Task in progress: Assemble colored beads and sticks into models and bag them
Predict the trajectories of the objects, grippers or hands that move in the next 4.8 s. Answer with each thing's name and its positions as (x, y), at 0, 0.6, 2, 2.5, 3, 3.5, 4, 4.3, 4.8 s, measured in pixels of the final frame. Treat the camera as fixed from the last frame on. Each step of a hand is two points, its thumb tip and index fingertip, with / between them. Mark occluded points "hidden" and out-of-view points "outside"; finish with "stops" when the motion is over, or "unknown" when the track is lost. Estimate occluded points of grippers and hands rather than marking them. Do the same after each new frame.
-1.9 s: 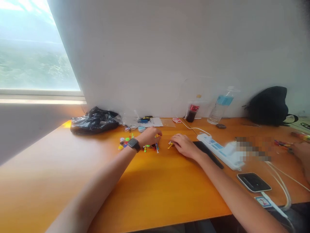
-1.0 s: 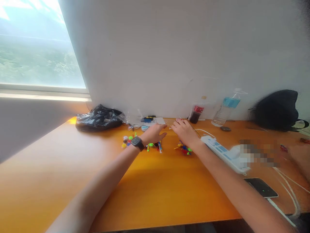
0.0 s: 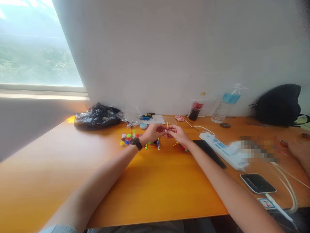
white stick: (167, 130) (166, 132) (169, 138) stops
white bead: (166, 131) (167, 131) (160, 135) stops
red stick: hidden hidden hidden (168, 128) (169, 133) (170, 131) (171, 133) (171, 135) (172, 137)
red bead: (183, 149) (183, 149) hidden (167, 129) (165, 132) (159, 130) (161, 139) stops
left hand: (170, 134)/(167, 131) (171, 134)/(169, 132) (165, 128)/(167, 126) (168, 134)/(168, 131) (169, 137)/(167, 136) (165, 135)/(165, 134) (165, 145)/(167, 143) (164, 143)/(165, 141) (161, 139)/(163, 140)
right hand: (165, 131)/(167, 130) (167, 131)/(167, 131) (179, 139)/(181, 138) (167, 130)/(168, 129) (166, 134)/(169, 135) (169, 132)/(172, 134) (169, 136)/(169, 135) (168, 139)/(166, 138) (180, 135)/(178, 135)

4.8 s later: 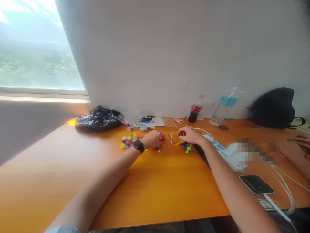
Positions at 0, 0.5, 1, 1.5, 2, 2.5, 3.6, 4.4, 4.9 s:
yellow stick: (179, 144) (182, 142) (173, 127) (168, 130) (169, 135) (172, 132) (171, 138) stops
yellow bead: (181, 142) (177, 136) (173, 128) (167, 131) (166, 133) hidden (163, 144) stops
blue stick: hidden hidden (186, 145) (186, 145) (186, 145) (186, 145) (186, 145) (172, 127) (172, 128)
blue bead: (185, 144) (185, 144) (185, 144) (185, 144) (185, 144) (185, 144) (185, 144) (171, 128) (170, 129)
left hand: (162, 142)/(163, 142) (163, 139)/(165, 137) (170, 129)/(173, 124) (168, 131)/(167, 130) (167, 138)/(168, 136) (168, 144)/(168, 142) (165, 143)/(165, 141) (172, 133)/(172, 129) (170, 132)/(174, 129)
right hand: (180, 138)/(178, 137) (184, 140)/(184, 140) (174, 126)/(173, 126) (167, 130)/(167, 129) (166, 136)/(166, 134) (170, 134)/(169, 134) (185, 138)/(182, 136) (170, 133)/(171, 130) (171, 130)/(172, 129)

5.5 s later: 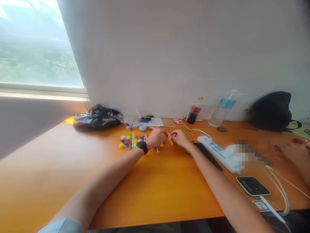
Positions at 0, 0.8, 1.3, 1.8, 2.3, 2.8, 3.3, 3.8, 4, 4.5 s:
blue stick: (170, 135) (173, 143) stops
green stick: (186, 147) (185, 144) (178, 143) (170, 142) stops
green bead: (187, 151) (185, 145) (177, 143) (170, 142) (164, 141) stops
black stick: hidden hidden hidden hidden (188, 145) (175, 132) (168, 126) (169, 128) (170, 130) (171, 138)
black bead: hidden hidden hidden hidden (188, 142) (177, 134) (169, 128) (169, 129) (169, 130) hidden
left hand: (166, 137)/(168, 136) (167, 133)/(169, 131) (168, 139)/(170, 137) (165, 142)/(165, 141) (166, 135)/(167, 133) (170, 135)/(170, 131) (172, 132)/(171, 130) (170, 132)/(172, 128) (169, 134)/(172, 131) (167, 140)/(169, 138)
right hand: (170, 136)/(170, 137) (185, 146)/(185, 145) (169, 134)/(171, 136) (178, 138)/(175, 136) (188, 137)/(186, 136) (176, 134)/(176, 134) (170, 126)/(170, 128) (170, 130)/(169, 129) (170, 130)/(170, 130) (166, 133)/(170, 138)

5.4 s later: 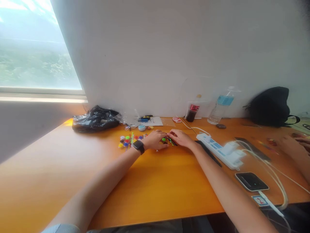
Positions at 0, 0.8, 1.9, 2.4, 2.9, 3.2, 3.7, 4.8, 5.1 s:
black smartphone: (210, 154) (210, 154) (210, 154) (202, 152) (202, 153) (205, 154) (206, 161) (213, 170) (215, 171)
left hand: (169, 146)/(169, 140) (159, 121)/(159, 124) (118, 142)/(122, 140) stops
right hand: (169, 134)/(170, 136) (166, 136)/(165, 135) (179, 142)/(181, 137) (198, 150)/(206, 148) (200, 151)/(207, 144) (210, 162)/(214, 155) (209, 170)/(216, 160) (228, 179)/(230, 174) (215, 178)/(226, 174)

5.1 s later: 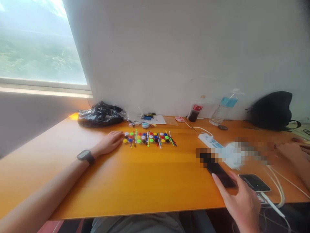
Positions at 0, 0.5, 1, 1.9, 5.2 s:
black smartphone: (216, 169) (215, 162) (213, 158) stops
black pocket device with white rim: (255, 183) (255, 183) (253, 182) (240, 176) hidden
left hand: (123, 139)/(126, 136) (123, 139)/(126, 135) (123, 139)/(126, 136) (123, 140)/(126, 136) (133, 140)/(134, 138)
right hand: (216, 175)/(227, 172) (212, 165)/(225, 161) (242, 177)/(251, 175) (224, 171)/(229, 164) unknown

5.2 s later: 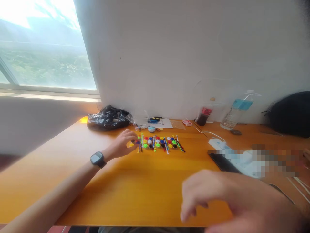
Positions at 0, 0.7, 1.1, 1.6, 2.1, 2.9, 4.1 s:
blue bead: (148, 164) (148, 164) (148, 164) (148, 164) (147, 163) (156, 165) (158, 165)
blue stick: hidden (140, 146) (140, 146) (140, 146) (157, 156) (160, 152) (158, 163)
left hand: (140, 145)/(141, 143) (140, 148)/(137, 151) (140, 148)/(136, 152) (137, 145)/(136, 148) (151, 161)/(149, 164) (154, 171)/(157, 167) (156, 163)/(157, 164)

